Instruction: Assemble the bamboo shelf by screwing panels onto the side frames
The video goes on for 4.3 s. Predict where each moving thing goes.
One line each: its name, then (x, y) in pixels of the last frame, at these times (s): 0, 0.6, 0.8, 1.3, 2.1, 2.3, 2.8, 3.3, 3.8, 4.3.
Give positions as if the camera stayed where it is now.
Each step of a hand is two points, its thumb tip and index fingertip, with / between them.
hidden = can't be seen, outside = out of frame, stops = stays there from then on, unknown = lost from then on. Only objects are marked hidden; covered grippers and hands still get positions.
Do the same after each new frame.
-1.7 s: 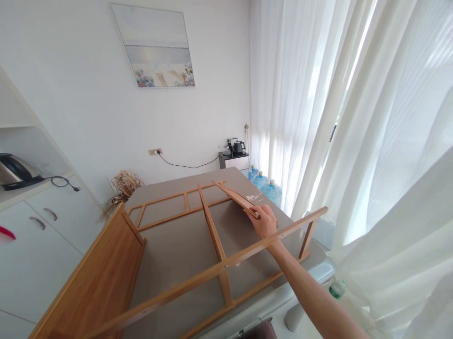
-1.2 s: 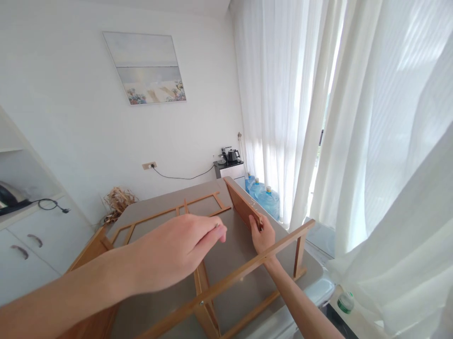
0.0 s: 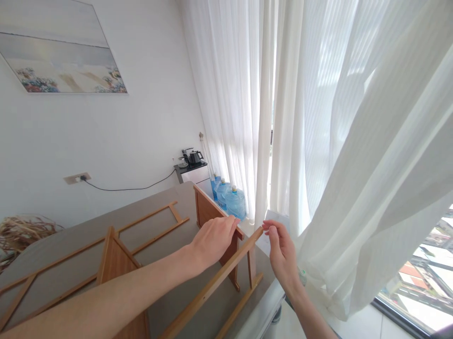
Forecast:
left hand: (237, 220)/(233, 235) (237, 217)/(238, 234) (237, 217)/(240, 232) (236, 211)/(236, 233) (238, 208)/(240, 229) (235, 207)/(238, 230) (232, 210)/(239, 232) (228, 210)/(240, 234) (229, 211)/(242, 232) (224, 207)/(242, 224)
right hand: (272, 227)/(264, 223) (236, 216)/(233, 218) (234, 217)/(232, 219) (234, 221)/(234, 220) (234, 221)/(233, 228) (233, 220)/(229, 227) (232, 219)/(228, 223) (228, 219)/(224, 224) (231, 217)/(229, 221) (244, 203)/(242, 206)

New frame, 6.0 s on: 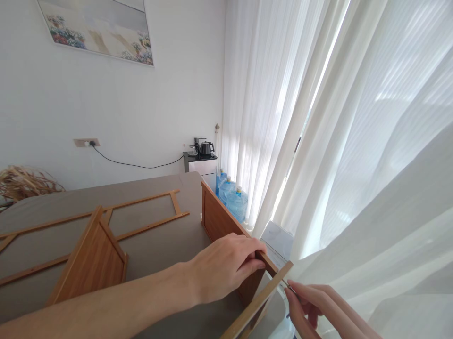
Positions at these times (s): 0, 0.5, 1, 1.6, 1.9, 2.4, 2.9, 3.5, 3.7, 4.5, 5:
small bamboo shelf panel: (226, 229) (227, 224) (230, 222) (238, 226) (240, 226) stops
metal screw: hidden hidden (286, 284) (285, 284) (288, 288) (289, 282) (288, 287) (294, 294) (292, 293) hidden hidden
left hand: (265, 265)/(267, 261) (265, 262)/(269, 266) (264, 262)/(267, 265) (285, 287)/(296, 273) (285, 288)/(301, 284) (284, 282)/(293, 292) (285, 286)/(293, 296) (288, 289)/(291, 297) (288, 289)/(291, 298) (285, 285)/(293, 300) (289, 284)/(293, 298)

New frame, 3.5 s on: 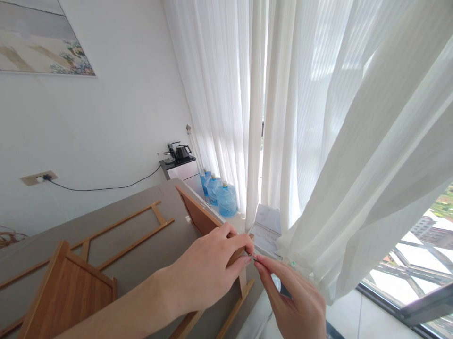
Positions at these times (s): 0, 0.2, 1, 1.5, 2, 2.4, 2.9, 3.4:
metal hex key: hidden hidden (252, 266) (256, 261) (254, 256) (251, 256) (251, 271) (251, 256)
right hand: (262, 267)/(258, 262) (260, 266)/(257, 263) (256, 268)/(251, 270) (264, 273)/(259, 269) (268, 272)/(258, 262) (262, 269)/(256, 265) (255, 268)/(249, 276) (263, 268)/(256, 265)

